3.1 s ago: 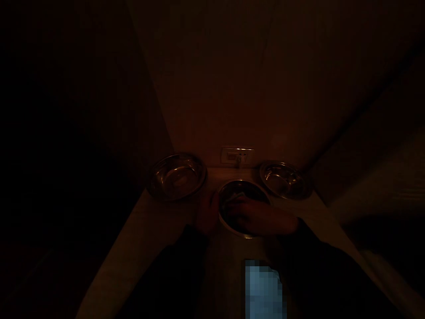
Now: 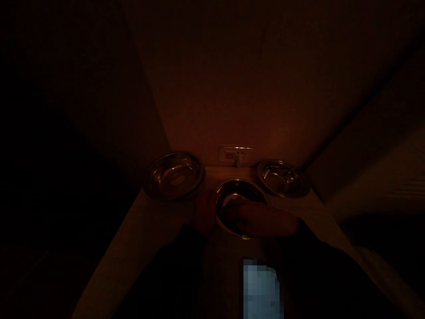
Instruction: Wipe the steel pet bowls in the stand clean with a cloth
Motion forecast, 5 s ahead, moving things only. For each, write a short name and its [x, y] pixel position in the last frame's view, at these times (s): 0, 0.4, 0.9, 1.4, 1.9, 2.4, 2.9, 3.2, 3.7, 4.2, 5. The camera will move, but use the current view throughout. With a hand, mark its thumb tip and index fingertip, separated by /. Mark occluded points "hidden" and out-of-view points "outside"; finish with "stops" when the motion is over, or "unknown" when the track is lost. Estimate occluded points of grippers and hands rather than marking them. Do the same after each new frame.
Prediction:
dark cleaning cloth: [232, 212] [236, 200] [234, 214] [237, 201] [232, 213] [234, 201] [231, 211] [237, 201] stops
right hand: [235, 223]/[226, 227] [235, 204]/[229, 202] [241, 225]/[234, 235] [235, 205]/[227, 203] [237, 225]/[227, 230] [232, 209]/[223, 205] [234, 221]/[223, 223] [236, 205]/[228, 204] [235, 213]/[225, 211] [234, 209]/[227, 210] [237, 212]/[226, 207]

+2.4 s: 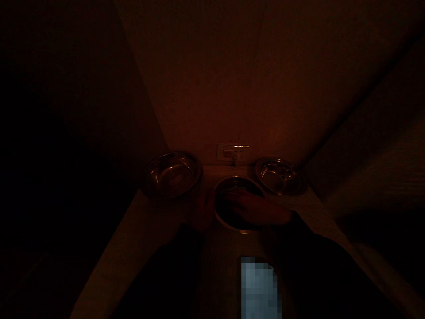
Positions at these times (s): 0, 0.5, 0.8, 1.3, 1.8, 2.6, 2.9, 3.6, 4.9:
dark cleaning cloth: [232, 199] [229, 209] [234, 199] [231, 199] [231, 200] [232, 200] [231, 203] [230, 209] [230, 204]
right hand: [229, 207]/[220, 203] [232, 219]/[220, 222] [233, 203]/[226, 202] [233, 211]/[222, 210] [231, 207]/[225, 208] [234, 210]/[224, 206] unknown

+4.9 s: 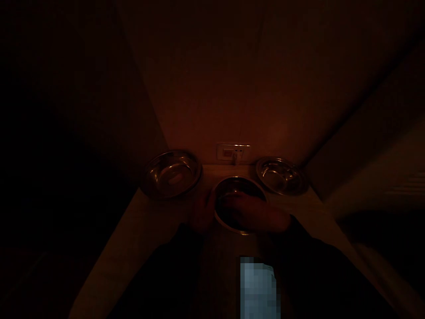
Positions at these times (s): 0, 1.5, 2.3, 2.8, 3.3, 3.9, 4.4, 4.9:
dark cleaning cloth: [229, 204] hidden [234, 196] [232, 210] [233, 198] [230, 203] stops

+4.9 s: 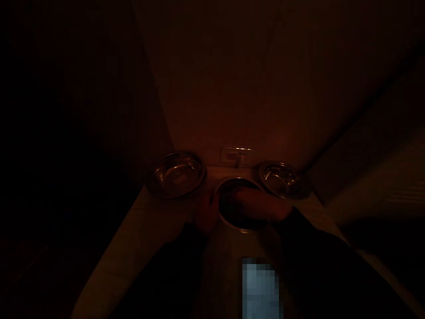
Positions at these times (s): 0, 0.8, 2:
right hand: [235, 205]/[226, 205] [237, 217]/[226, 222] [237, 202]/[233, 201]

